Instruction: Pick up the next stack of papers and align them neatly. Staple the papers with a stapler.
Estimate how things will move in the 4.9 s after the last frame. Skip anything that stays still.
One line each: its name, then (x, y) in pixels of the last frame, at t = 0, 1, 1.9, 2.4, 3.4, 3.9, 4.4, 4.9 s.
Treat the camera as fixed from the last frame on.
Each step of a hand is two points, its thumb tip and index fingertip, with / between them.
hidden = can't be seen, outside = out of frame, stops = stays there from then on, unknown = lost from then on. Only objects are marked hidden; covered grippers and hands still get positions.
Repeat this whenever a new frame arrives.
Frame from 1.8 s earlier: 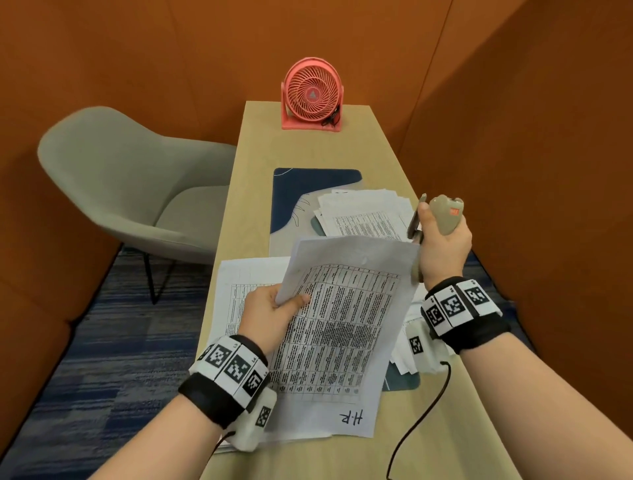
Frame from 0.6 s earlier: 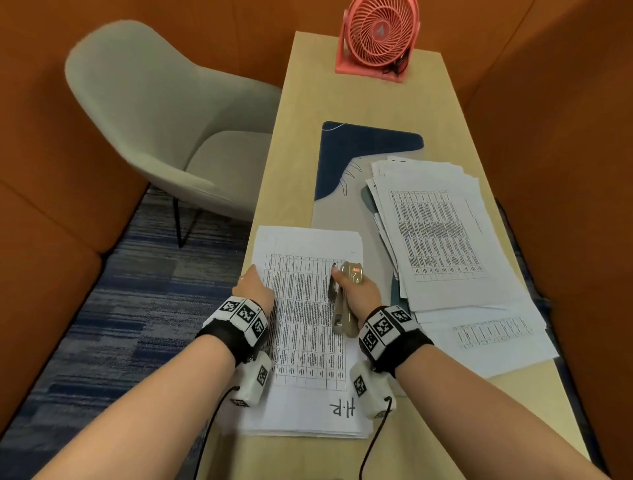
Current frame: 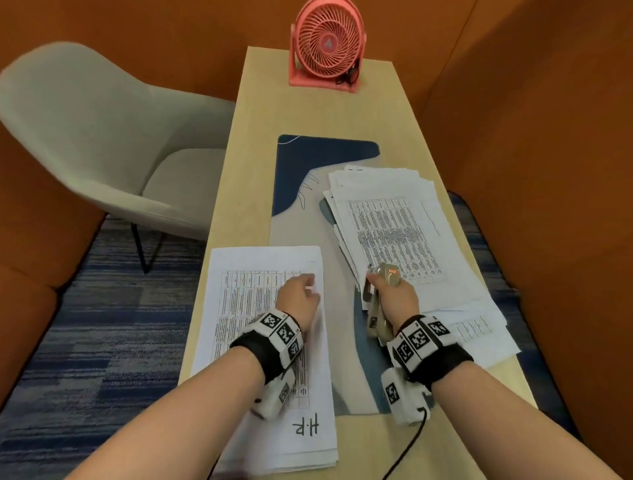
beige stapler: (381, 297) (454, 299) (418, 330) (417, 353) (328, 333) (336, 327) (327, 353) (336, 339)
unmarked printed paper set: (394, 240) (411, 242) (357, 322) (358, 406) (357, 432) (349, 429) (345, 435) (338, 437)
left hand: (310, 291)/(308, 275) (377, 282)/(375, 291) (320, 368)/(304, 332) (288, 336)/(272, 302) (302, 329)/(309, 332) (308, 333)/(317, 335) (305, 337)/(304, 341) (302, 356)/(311, 347)
right hand: (366, 274)/(371, 288) (436, 290)/(447, 298) (397, 320)/(406, 324) (405, 372)/(412, 355) (309, 337)/(327, 313) (310, 333)/(334, 308) (303, 362)/(318, 329) (306, 344)/(325, 315)

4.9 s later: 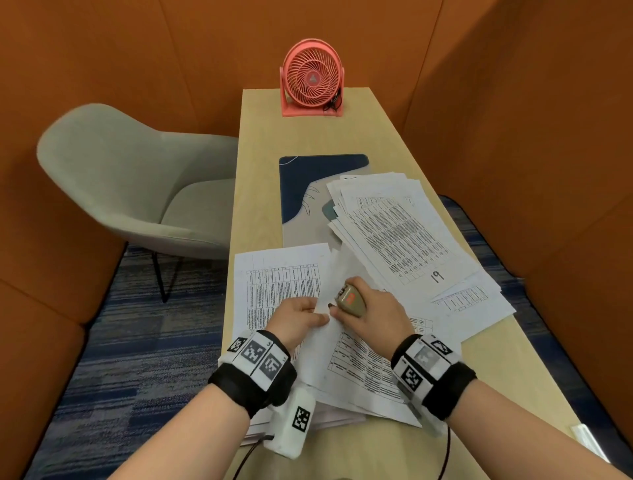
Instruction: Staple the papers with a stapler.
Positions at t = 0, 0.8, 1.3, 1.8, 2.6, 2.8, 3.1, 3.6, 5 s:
beige stapler: (351, 301) (444, 320) outside outside (448, 311) (442, 310) hidden hidden hidden
unmarked printed paper set: (361, 344) (389, 356) (379, 358) (349, 346) (403, 357) (400, 355) (403, 354) (401, 357) (373, 243)
left hand: (325, 320)/(331, 310) (333, 315)/(338, 290) (323, 316)/(345, 307) (307, 307)/(298, 297) (366, 294)/(373, 277) (365, 293)/(370, 278) (367, 291)/(373, 280) (374, 293)/(378, 287) (317, 234)/(310, 215)
right hand: (328, 306)/(339, 284) (418, 313)/(428, 307) outside outside (456, 320)/(450, 294) (443, 316)/(444, 287) (421, 289)/(422, 272) (411, 291)/(421, 266) (426, 240)/(421, 219)

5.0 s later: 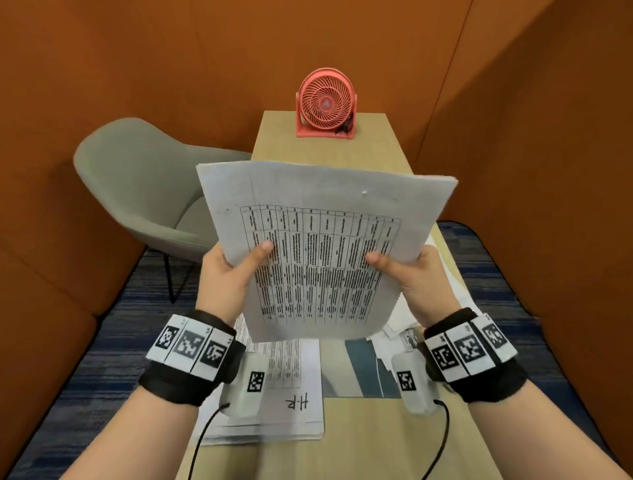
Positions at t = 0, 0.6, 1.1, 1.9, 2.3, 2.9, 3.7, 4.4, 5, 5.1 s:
beige stapler: hidden hidden hidden (427, 346) (436, 240) (390, 250) (386, 256) (376, 287) (341, 282) (328, 292)
unmarked printed paper set: (319, 257) (295, 285) (316, 348) (328, 368) (333, 370) (343, 372) (342, 374) (322, 334) (281, 322) (271, 328)
left hand: (267, 245)/(265, 227) (255, 255)/(250, 243) (273, 267)/(245, 214) (312, 280)/(313, 284) (322, 282)/(324, 283) (333, 281)/(337, 284) (334, 288)/(339, 287) (301, 249)/(307, 254) (239, 303)/(235, 299) (231, 307)/(224, 299)
right hand: (370, 260)/(369, 239) (331, 276)/(335, 260) (338, 313)/(343, 311) (433, 358)/(441, 360) (410, 247)/(435, 229) (374, 261)/(392, 254) (366, 261)/(390, 223) (353, 289)/(361, 274) (328, 272)/(331, 278) (315, 285)/(318, 290)

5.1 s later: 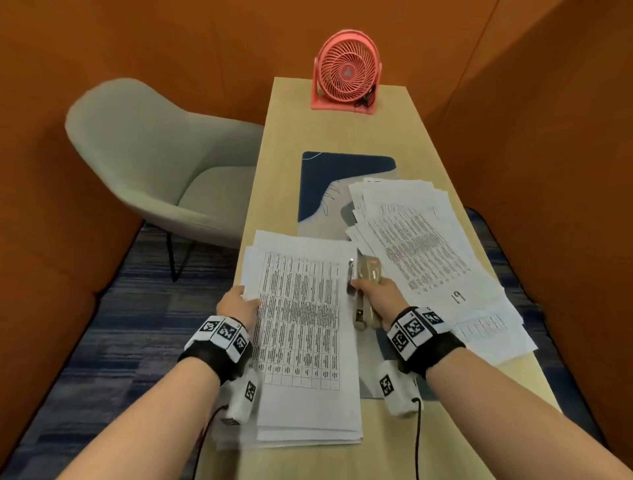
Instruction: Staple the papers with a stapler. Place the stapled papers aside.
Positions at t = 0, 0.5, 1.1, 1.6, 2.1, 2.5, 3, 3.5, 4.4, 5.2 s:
beige stapler: (366, 290) (357, 298) (466, 289) (461, 282) (454, 261) (429, 287) (395, 312) (389, 309) (379, 324) (413, 322)
unmarked printed paper set: (302, 325) (297, 331) (299, 351) stops
printed paper set marked 19: (420, 249) (420, 249) (420, 252) (428, 247) (402, 271) (391, 334) (412, 357) (396, 379) (391, 369) (393, 364)
left hand: (257, 301)/(247, 292) (268, 308)/(244, 284) (374, 257)/(357, 256) (384, 248)/(375, 247) (337, 268)/(306, 236) (342, 279)/(342, 283) (355, 298)/(363, 299) (363, 306)/(372, 316) (361, 305)/(361, 317) (356, 316)/(365, 306)
right hand: (351, 281)/(355, 287) (344, 299)/(352, 301) (454, 292)/(463, 294) (446, 288)/(457, 287) (438, 262)/(441, 254) (411, 303)/(415, 282) (374, 315)/(383, 271) (366, 314)/(378, 277) (366, 328)/(371, 294) (383, 318)/(399, 299)

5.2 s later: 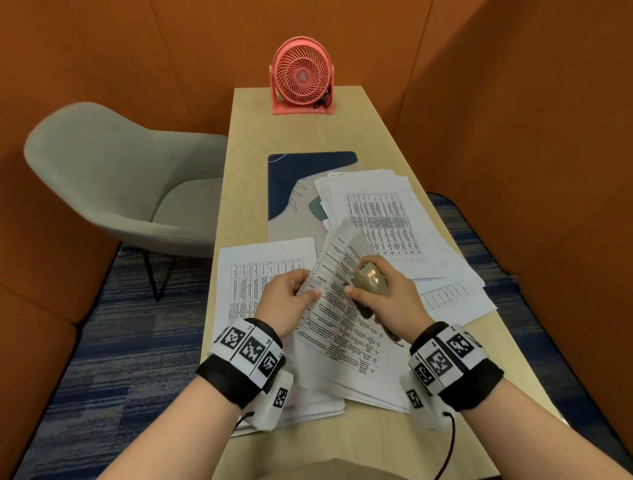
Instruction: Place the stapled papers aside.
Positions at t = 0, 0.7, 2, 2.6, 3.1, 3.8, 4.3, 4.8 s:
beige stapler: (370, 287) outside (419, 306) hidden hidden hidden hidden hidden
printed paper set marked 19: (346, 319) (356, 312) (349, 319) (341, 325) (349, 337) (349, 337) (347, 336) (318, 237)
left hand: (320, 291)/(327, 280) (320, 290)/(330, 277) (319, 277)/(335, 250) (313, 276)/(339, 242) (331, 285)/(338, 272) (326, 286)/(335, 270) (323, 273)/(332, 270) (278, 232)/(250, 210)
right hand: (344, 288)/(356, 269) (613, 478)/outside (425, 312)/(425, 280) (376, 281)/(377, 276) (365, 273)/(370, 248) (366, 274)/(372, 270) (350, 284)/(362, 243) (369, 234)/(367, 219)

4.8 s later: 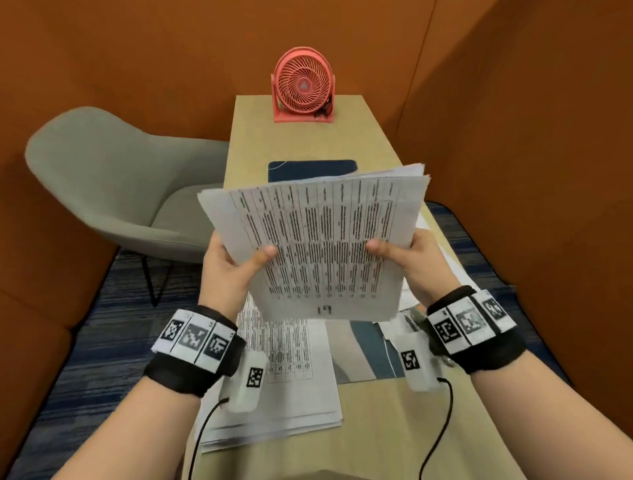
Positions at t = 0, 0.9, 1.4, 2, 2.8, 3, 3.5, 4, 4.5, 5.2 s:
beige stapler: hidden hidden (425, 324) (430, 203) (420, 229) (420, 229) (422, 231) (389, 273) (353, 281) (321, 315)
printed paper set marked 19: (318, 247) (317, 291) (324, 322) (340, 320) (342, 315) (345, 318) (342, 318) (307, 292) (287, 299) (276, 333)
left hand: (279, 242)/(251, 219) (272, 256)/(272, 246) (287, 283)/(284, 280) (307, 284)/(300, 303) (307, 284)/(301, 299) (307, 286)/(301, 297) (304, 285)/(303, 295) (259, 267)/(259, 258) (237, 273)/(237, 266) (226, 302)/(221, 296)
right hand: (369, 245)/(367, 230) (356, 264)/(355, 257) (426, 329)/(432, 327) (411, 189)/(420, 185) (402, 217)/(415, 216) (404, 220)/(426, 195) (406, 220)/(430, 200) (376, 254)/(369, 250) (336, 271)/(337, 266) (309, 310)/(314, 309)

